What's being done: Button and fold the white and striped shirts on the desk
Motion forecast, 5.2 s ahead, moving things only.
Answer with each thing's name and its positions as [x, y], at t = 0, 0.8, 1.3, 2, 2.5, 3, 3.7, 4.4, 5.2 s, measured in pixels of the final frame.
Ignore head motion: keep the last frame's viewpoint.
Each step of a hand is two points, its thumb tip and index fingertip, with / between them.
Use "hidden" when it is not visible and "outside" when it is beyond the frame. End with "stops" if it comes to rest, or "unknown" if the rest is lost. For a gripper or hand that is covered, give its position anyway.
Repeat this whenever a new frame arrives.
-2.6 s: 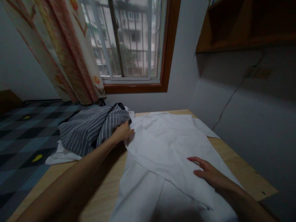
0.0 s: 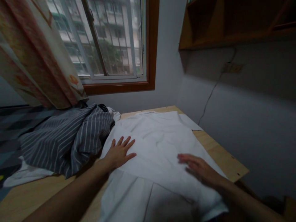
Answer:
white shirt: [157, 154] [155, 157] [152, 157] [152, 152] [153, 150] [153, 147] [152, 150] stops
left hand: [135, 154]/[135, 141] [116, 194]/[115, 200] [113, 174]/[115, 169] [133, 148]/[133, 137] [133, 149]/[132, 137] [132, 149]/[132, 137] [125, 137]/[128, 130] [132, 167]/[135, 168] [137, 171]/[139, 160]
right hand: [187, 164]/[179, 160] [169, 163]/[165, 151] [172, 148]/[171, 139] [174, 123]/[176, 121] unknown

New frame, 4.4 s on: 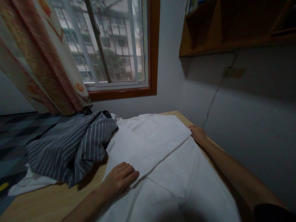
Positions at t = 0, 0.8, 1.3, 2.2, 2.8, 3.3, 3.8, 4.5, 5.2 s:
white shirt: [155, 157] [157, 157] [156, 153] [159, 156] [162, 159] [161, 162] [161, 160] [159, 160] [158, 155]
left hand: [136, 176]/[139, 177] [141, 180]/[142, 168] [152, 172]/[153, 154] unknown
right hand: [190, 131]/[188, 129] [190, 129]/[189, 125] [175, 133]/[177, 127] [212, 207]/[200, 184] [250, 204]/[234, 198] [225, 177]/[215, 165] [157, 152]/[157, 140] [179, 134]/[182, 130] [161, 127]/[163, 121]

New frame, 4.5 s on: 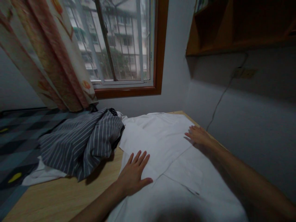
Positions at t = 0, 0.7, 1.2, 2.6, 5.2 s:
white shirt: [164, 159] [163, 153] [166, 156] [162, 151] [165, 160]
right hand: [184, 134]/[187, 130] [166, 126]/[168, 121] [174, 125]/[177, 120] [164, 130]/[166, 124] outside

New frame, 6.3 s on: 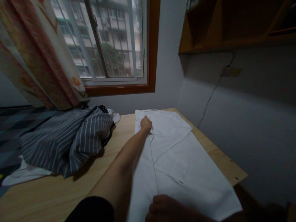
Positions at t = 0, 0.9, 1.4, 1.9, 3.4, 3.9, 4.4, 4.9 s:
white shirt: [169, 153] [167, 153] [163, 150] [163, 144] [157, 156] [155, 156] [147, 156] [143, 154]
left hand: [148, 123]/[147, 120] [149, 162]/[149, 144] [150, 190]/[158, 176] [151, 197]/[160, 187] outside/[145, 189] [168, 172]/[171, 162] [179, 152]/[183, 156] [143, 182]/[143, 182]
right hand: outside [137, 138]/[137, 132] [130, 128]/[135, 121] [129, 121]/[132, 116] [208, 179]/[205, 162] [211, 175]/[210, 160] [178, 175]/[173, 166] [143, 220]/[143, 218]

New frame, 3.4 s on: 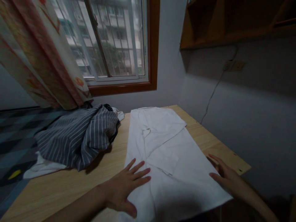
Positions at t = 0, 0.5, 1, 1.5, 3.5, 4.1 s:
white shirt: [162, 150] [160, 150] [153, 150] [149, 148] [145, 140] [147, 142]
left hand: outside/[153, 179] [174, 164]/[176, 155] [184, 145]/[187, 150] [150, 174]/[150, 174] [148, 172]/[149, 152] [155, 177]/[160, 168]
right hand: [211, 171]/[209, 156] [215, 166]/[214, 153] [184, 166]/[179, 158] [152, 206]/[152, 204] unknown

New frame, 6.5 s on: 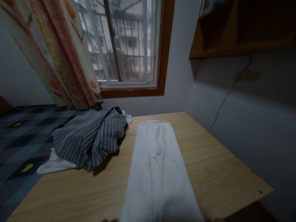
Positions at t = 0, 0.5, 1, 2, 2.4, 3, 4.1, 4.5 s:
white shirt: hidden [159, 141] [157, 146] [156, 146] [155, 147] [154, 149] [155, 151] [155, 158]

